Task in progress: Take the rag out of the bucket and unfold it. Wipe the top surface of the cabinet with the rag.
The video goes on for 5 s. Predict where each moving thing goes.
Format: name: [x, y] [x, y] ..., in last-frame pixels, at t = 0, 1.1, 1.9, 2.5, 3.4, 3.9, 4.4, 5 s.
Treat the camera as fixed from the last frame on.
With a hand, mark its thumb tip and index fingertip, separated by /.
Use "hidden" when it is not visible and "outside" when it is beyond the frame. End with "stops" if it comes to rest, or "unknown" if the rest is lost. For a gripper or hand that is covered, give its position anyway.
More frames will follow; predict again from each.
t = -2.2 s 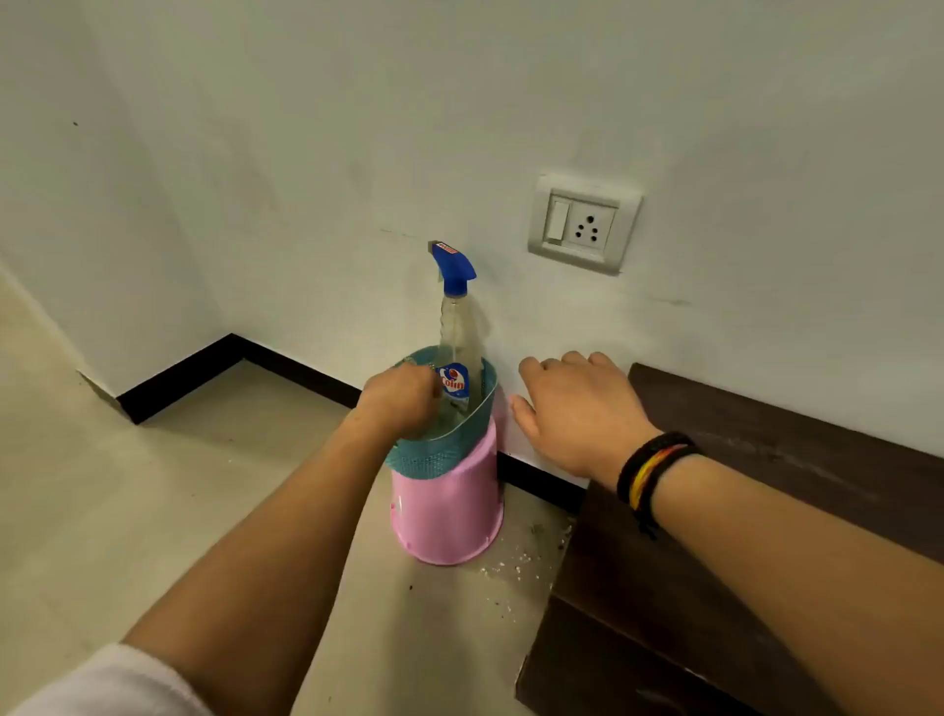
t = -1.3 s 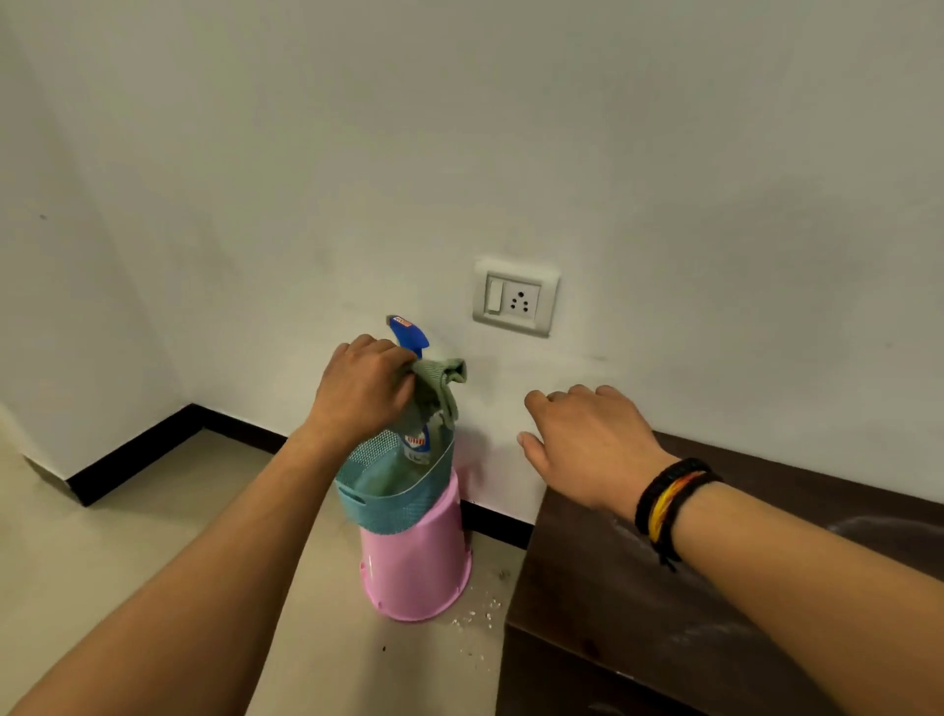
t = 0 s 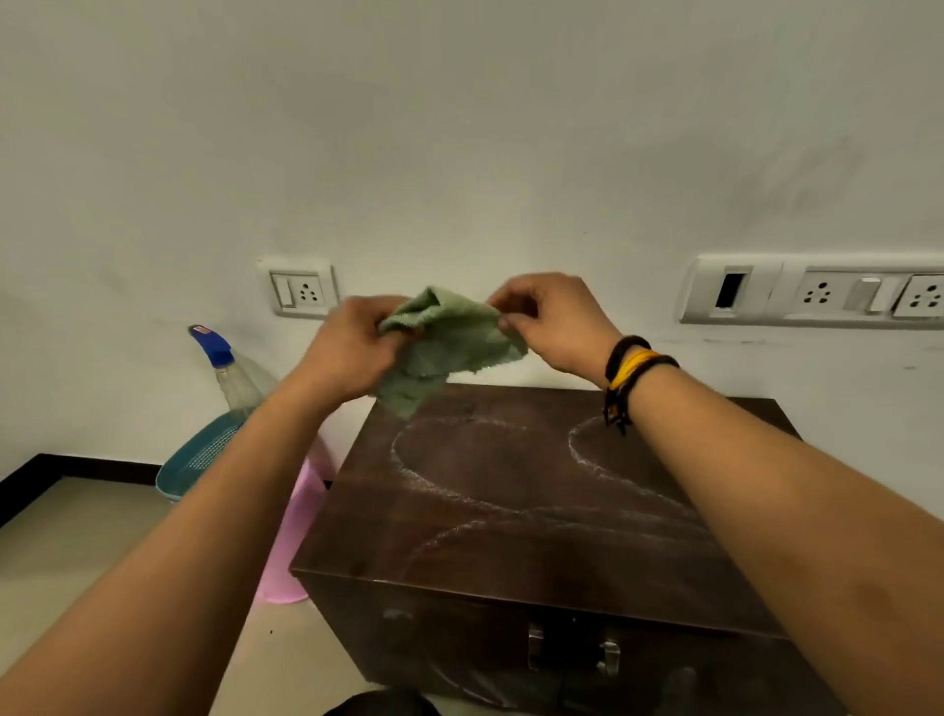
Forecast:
green cleaning rag: [444, 343] [417, 422] [421, 440] [386, 471] [392, 508] [460, 499] [473, 531] [458, 483]
left hand: [406, 332]/[430, 328] [448, 423]/[433, 391] [452, 438]/[438, 408] [420, 463]/[411, 429] [427, 503]/[415, 465] [489, 491]/[484, 452] [517, 529]/[505, 480] [492, 480]/[482, 443]
right hand: [507, 323]/[487, 315] [481, 455]/[501, 406] [509, 447]/[513, 408] [513, 447]/[512, 410] [522, 471]/[522, 432] [542, 478]/[528, 440] [578, 474]/[563, 434] [614, 477]/[597, 436]

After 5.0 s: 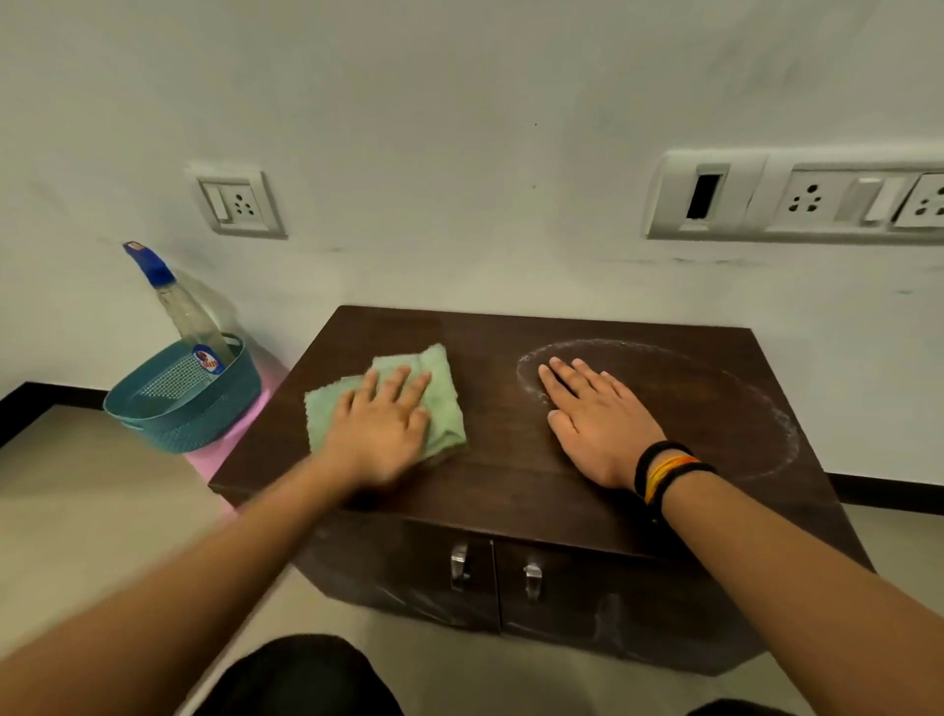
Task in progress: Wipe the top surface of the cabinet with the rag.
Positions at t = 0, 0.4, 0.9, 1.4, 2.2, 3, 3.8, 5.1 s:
green cleaning rag: [389, 406] [428, 418] [489, 351] [437, 369] [582, 380] [640, 352] [614, 457] [672, 549]
left hand: [424, 403]/[423, 367] [463, 409]/[463, 371] [516, 344]/[519, 315] [466, 367]/[463, 335] [622, 385]/[628, 346] [679, 346]/[666, 318] [669, 454]/[650, 407] [718, 562]/[713, 496]
right hand: [554, 403]/[544, 361] [554, 401]/[549, 357] [563, 400]/[562, 354] [577, 405]/[578, 360] [652, 413]/[654, 364] [768, 381]/[749, 357] [779, 381]/[747, 368] [749, 419]/[760, 373]

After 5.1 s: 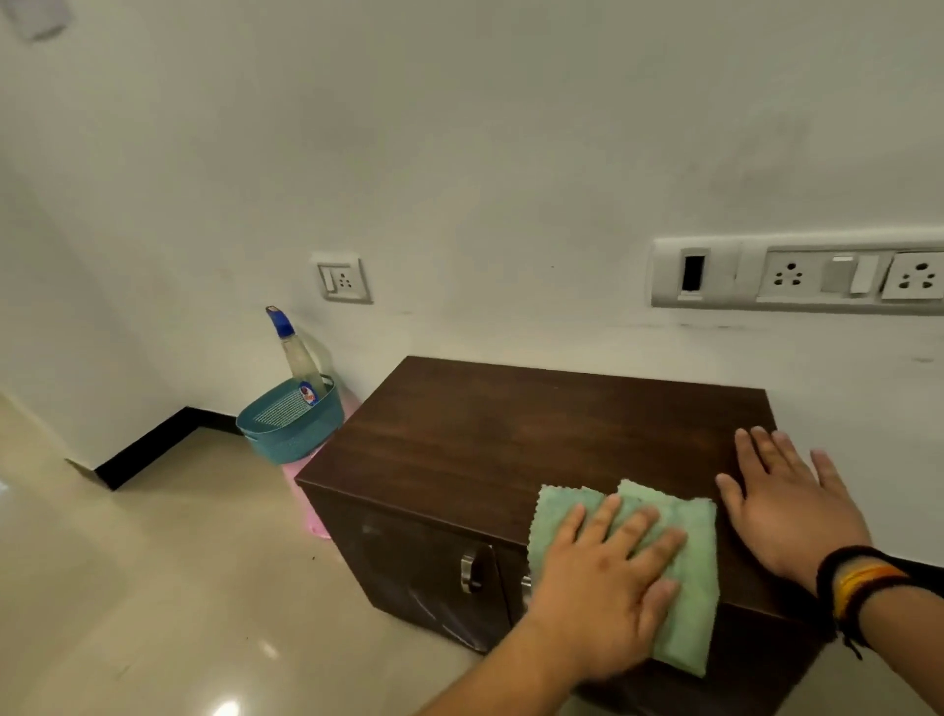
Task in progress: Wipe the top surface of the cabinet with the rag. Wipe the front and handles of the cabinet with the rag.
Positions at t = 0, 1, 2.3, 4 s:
green cleaning rag: [631, 565] [367, 521] [457, 609] [478, 619]
left hand: [666, 579]/[674, 525] [380, 518]/[342, 510] [414, 590]/[407, 577] [447, 620]/[431, 615]
right hand: [725, 465]/[748, 427] [384, 512]/[365, 468] [387, 514]/[361, 469] [421, 522]/[402, 476]

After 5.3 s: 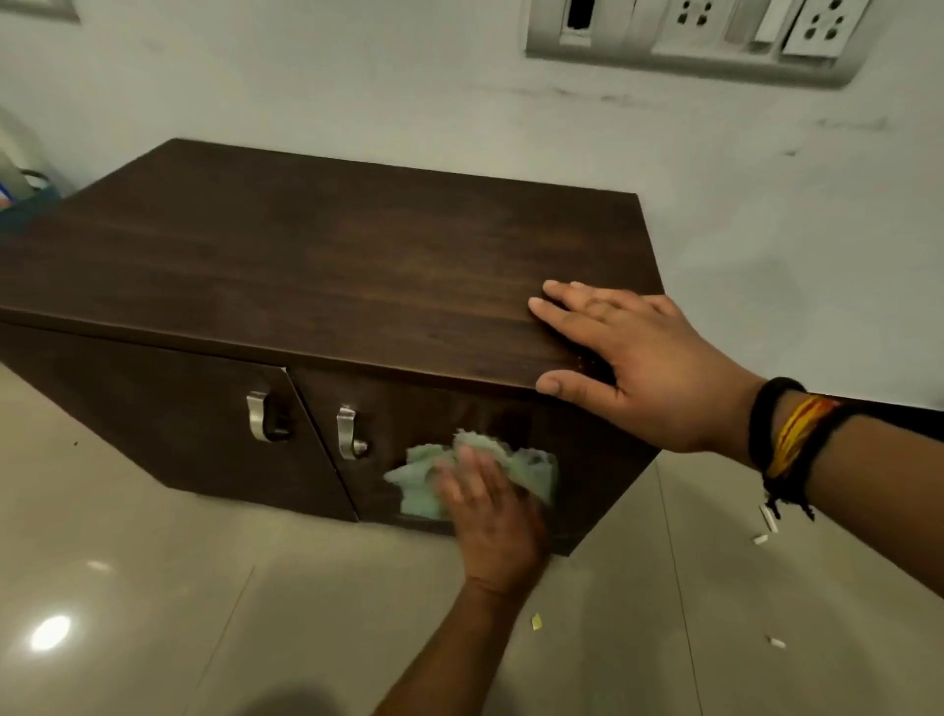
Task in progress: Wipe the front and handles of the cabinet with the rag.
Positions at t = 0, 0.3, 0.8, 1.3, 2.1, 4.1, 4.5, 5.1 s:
green cleaning rag: [472, 475] [449, 470] [520, 447] [519, 454] [526, 480] hidden hidden [328, 477]
left hand: [530, 486]/[487, 438] [515, 482]/[477, 433] [562, 479]/[593, 427] [553, 484]/[586, 442] [520, 495]/[530, 465] unknown

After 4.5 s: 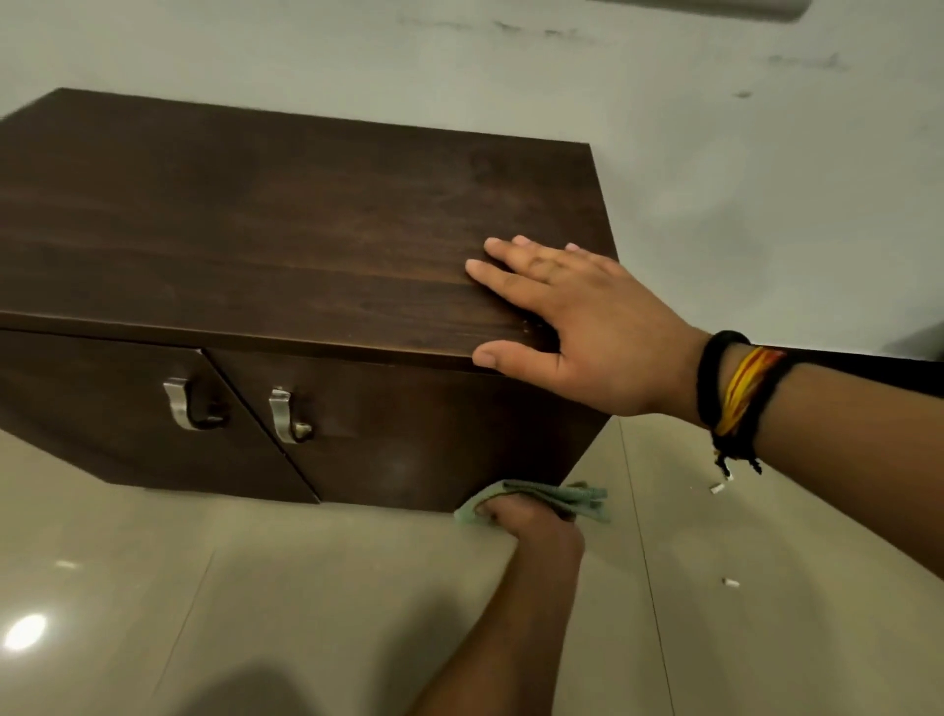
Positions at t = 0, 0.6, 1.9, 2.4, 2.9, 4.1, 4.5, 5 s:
green cleaning rag: hidden [279, 460] [180, 400] [187, 421] [192, 427] [239, 467] [267, 438] [294, 452]
right hand: [478, 343]/[470, 257] [472, 338]/[463, 258] [157, 364]/[192, 377] [171, 365]/[200, 379] [168, 362]/[203, 379] [258, 364]/[247, 364] [304, 397]/[282, 391] [284, 394]/[280, 386]

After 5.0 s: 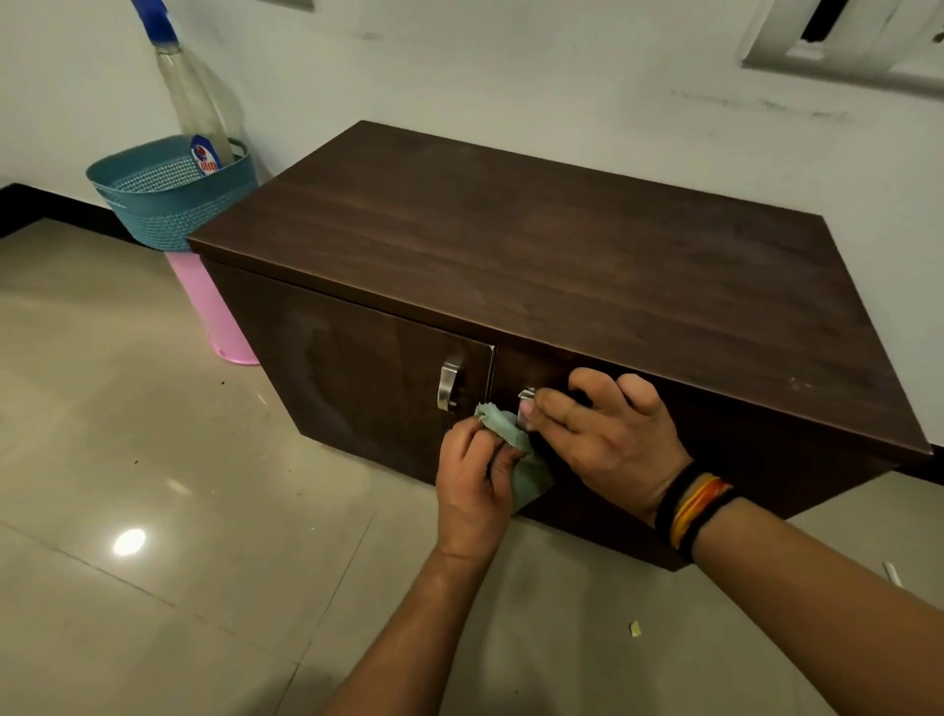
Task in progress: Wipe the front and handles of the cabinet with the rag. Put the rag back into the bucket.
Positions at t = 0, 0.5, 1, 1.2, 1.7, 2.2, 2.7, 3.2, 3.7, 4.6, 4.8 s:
green cleaning rag: [516, 450] [536, 451] [531, 454] [531, 455] [532, 458] [528, 459] [535, 457] [529, 462] [486, 470] [698, 6] outside
left hand: [510, 441]/[510, 434] [514, 412]/[512, 415] [517, 425]/[511, 425] [521, 426]/[512, 427] [527, 427]/[518, 428] [527, 430]/[517, 432] [529, 422]/[517, 429] [528, 421]/[515, 440] [492, 447]/[471, 467] outside outside
right hand: [542, 399]/[537, 392] [553, 395]/[547, 388] [557, 406]/[542, 390] [558, 417]/[539, 394] [565, 420]/[537, 392] [570, 420]/[536, 388] [568, 421]/[539, 392] [577, 423]/[538, 390] [561, 436]/[532, 388] outside outside

